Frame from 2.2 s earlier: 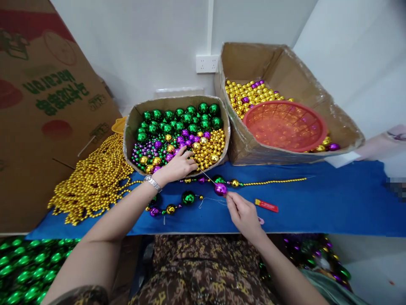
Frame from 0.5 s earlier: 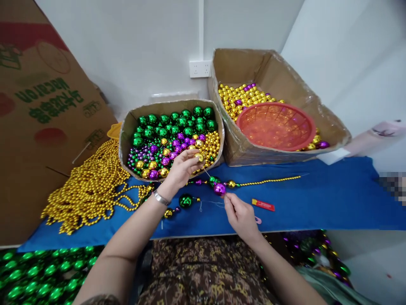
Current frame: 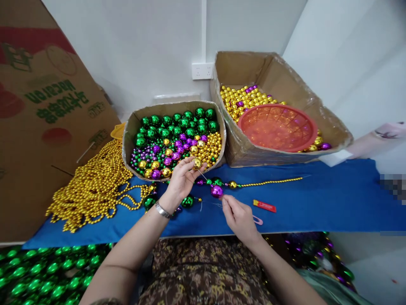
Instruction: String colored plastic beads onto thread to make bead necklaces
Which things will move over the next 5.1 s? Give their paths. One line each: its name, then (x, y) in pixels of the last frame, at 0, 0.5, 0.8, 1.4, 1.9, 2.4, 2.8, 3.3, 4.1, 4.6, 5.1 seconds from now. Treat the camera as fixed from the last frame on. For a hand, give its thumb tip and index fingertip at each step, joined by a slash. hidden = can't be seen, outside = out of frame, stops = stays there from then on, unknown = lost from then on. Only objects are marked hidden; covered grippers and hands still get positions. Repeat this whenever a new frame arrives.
bead necklace strand: (188, 202) (188, 202) (188, 202) (188, 202) (188, 202) (188, 202) (188, 202) (188, 202) (188, 202) (188, 202) (185, 211)
long beading needle: (209, 181) (209, 182) (209, 182) (209, 184) (206, 185) (213, 185) (206, 187) (202, 187) (212, 200) (218, 184) (264, 152)
medium purple bead: (217, 191) (217, 192) (217, 192) (214, 190) (211, 190) (215, 192) (211, 195) (209, 195) (217, 205) hidden hidden
small green bead: (209, 182) (210, 183) (210, 183) (207, 182) (205, 183) (212, 185) (206, 187) (202, 187) hidden hidden hidden
medium gold bead: (197, 164) (196, 164) (196, 166) (200, 173) (198, 176) (209, 176) (201, 180) (195, 179) (209, 195) (216, 205) hidden
small purple bead: hidden hidden hidden hidden hidden (156, 148) (160, 148) (182, 167) (205, 189) hidden hidden
left hand: (195, 160)/(193, 159) (195, 163)/(191, 159) (195, 164)/(191, 160) (203, 176)/(196, 167) (203, 179)/(193, 170) (157, 153)/(156, 153) (161, 150)/(162, 147) (181, 166)/(184, 164) (206, 188)/(205, 188) (215, 170)/(214, 172) (237, 223)/(238, 211)
right hand: (224, 201)/(220, 200) (225, 202)/(220, 203) (225, 202)/(220, 202) (221, 200)/(217, 201) (218, 200)/(214, 194) (217, 197)/(216, 199) (215, 199)/(214, 200) (217, 200)/(215, 202) (222, 206)/(221, 202) (218, 192)/(213, 192) (253, 183)/(246, 184)

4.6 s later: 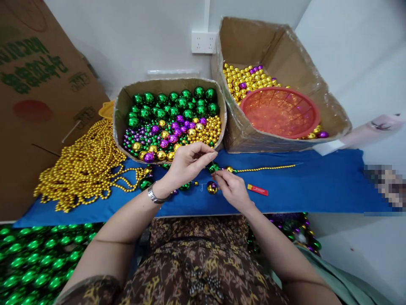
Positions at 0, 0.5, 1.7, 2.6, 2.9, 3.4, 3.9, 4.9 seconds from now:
long beading needle: (216, 167) (269, 134) (238, 147) (209, 166) (210, 168) (218, 167) (244, 155) (218, 162)
large green bead: hidden hidden hidden (190, 143) (200, 153) (218, 166) (248, 167) (224, 171)
left hand: (215, 152)/(214, 155) (232, 204)/(233, 194) (183, 114)/(176, 109) (188, 142)/(188, 133) (201, 159)/(198, 142) (205, 163)/(203, 145) (216, 177)/(218, 175) (207, 143)/(208, 141)
right hand: (216, 175)/(210, 175) (254, 165)/(246, 167) (240, 169)/(233, 166) (223, 183)/(216, 179) (222, 183)/(216, 179) (227, 181)/(222, 182) (251, 181)/(246, 182) (234, 183)/(228, 184)

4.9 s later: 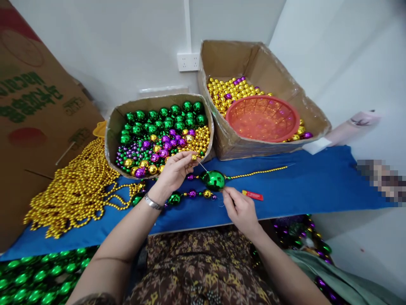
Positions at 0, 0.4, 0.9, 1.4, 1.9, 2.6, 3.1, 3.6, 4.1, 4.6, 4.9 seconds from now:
bead necklace strand: (174, 198) (174, 198) (174, 198) (174, 198) (174, 198) (170, 201) (161, 194) (164, 194) stops
long beading needle: (207, 172) (206, 175) (206, 175) (212, 196) (222, 193) (283, 167) (277, 156) (274, 156) (275, 158) (260, 159) (222, 167)
large green bead: (214, 180) (212, 183) (212, 183) (212, 198) (216, 204) (224, 204) (209, 193) stops
small gold bead: (194, 158) (191, 160) (190, 162) (207, 189) (211, 192) (217, 197) stops
left hand: (193, 155)/(195, 153) (190, 156)/(192, 158) (189, 161)/(193, 158) (205, 188)/(207, 186) (220, 191)/(222, 190) (229, 208)/(230, 195) (216, 201)/(215, 186) (214, 204)/(211, 182) (221, 197)/(224, 191) (173, 148)/(166, 146) (173, 145)/(170, 142)
right hand: (225, 192)/(219, 193) (222, 194)/(218, 197) (223, 195)/(219, 196) (218, 204)/(217, 207) (221, 200)/(216, 194) (276, 177)/(268, 177) (265, 175)/(259, 175) (260, 177)/(255, 172) (260, 173)/(254, 167) (252, 181)/(244, 175) (229, 188)/(222, 182)

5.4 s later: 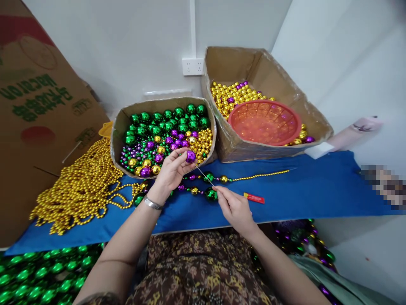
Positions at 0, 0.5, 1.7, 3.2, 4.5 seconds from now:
bead necklace strand: (181, 188) (181, 188) (181, 188) (169, 193) (215, 188)
long beading needle: (206, 177) (208, 178) (211, 174) (231, 207) (278, 203)
large green bead: (211, 194) (211, 194) (211, 194) (211, 194) (219, 189)
medium purple bead: (190, 157) (198, 165) (217, 182) hidden (217, 196)
left hand: (188, 153)/(188, 149) (200, 168)/(192, 154) (181, 152)/(184, 150) (225, 211)/(229, 210) (220, 175)/(219, 179)
right hand: (219, 193)/(211, 187) (218, 193)/(211, 188) (224, 192)/(218, 189) (231, 210)/(226, 202) (271, 183)/(272, 184)

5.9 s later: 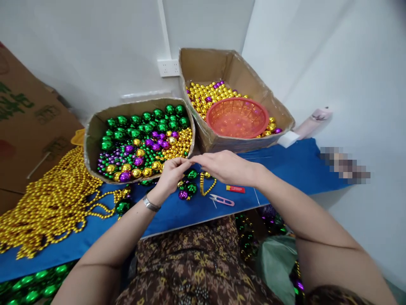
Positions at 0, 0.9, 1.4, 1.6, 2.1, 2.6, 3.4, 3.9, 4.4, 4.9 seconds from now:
bead necklace strand: (187, 186) (179, 188) (170, 191) (177, 199) (182, 194) (179, 194) (175, 195) (177, 188) (173, 194) (177, 192)
large green bead: (191, 190) (180, 190) (170, 191) (178, 203) (186, 203) (179, 204) (176, 205) (175, 190) (174, 202) hidden
medium purple bead: (183, 195) (178, 190) (178, 192) (179, 193) (179, 195) (176, 198) (175, 197) (174, 195) (173, 194) hidden
left hand: (194, 162)/(192, 165) (195, 163)/(193, 169) (195, 158)/(192, 166) (202, 172)/(200, 178) (194, 169)/(194, 176) (187, 168)/(190, 171) (176, 176)/(169, 145) (177, 172)/(179, 153) (179, 171)/(170, 143) (178, 175)/(170, 149)
right hand: (205, 167)/(190, 163) (191, 119)/(193, 134) outside (134, 51)/(133, 71) (170, 151)/(172, 152) (195, 165)/(196, 167) (186, 168)/(182, 162) (182, 174)/(184, 179) (185, 192)/(185, 194) (180, 185)/(178, 186)

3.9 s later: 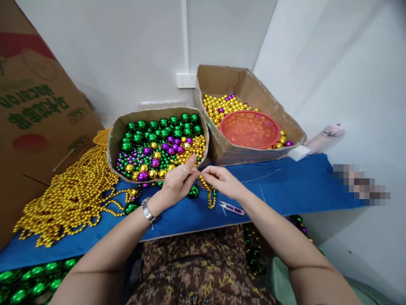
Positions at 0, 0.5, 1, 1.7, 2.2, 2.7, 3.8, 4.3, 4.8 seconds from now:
large green bead: (193, 191) (192, 203) hidden hidden (196, 188) (196, 177) (207, 157) (204, 201) (204, 198)
medium purple bead: (192, 196) (192, 194) hidden hidden (196, 177) (196, 166) (198, 147) (199, 190) (196, 188)
left hand: (197, 175)/(201, 156) (199, 173)/(191, 147) (198, 177)/(195, 152) (178, 169)/(176, 177) (190, 156)/(185, 165) (189, 145)/(185, 152) (194, 121)/(186, 130) (207, 150)/(203, 157) (196, 147)/(192, 155)
right hand: (201, 177)/(200, 182) (203, 193)/(202, 197) (200, 186)/(196, 188) (218, 171)/(218, 177) (225, 144)/(230, 152) (225, 142)/(226, 151) (206, 132)/(223, 143) (210, 162)/(218, 164) (209, 173)/(206, 163)

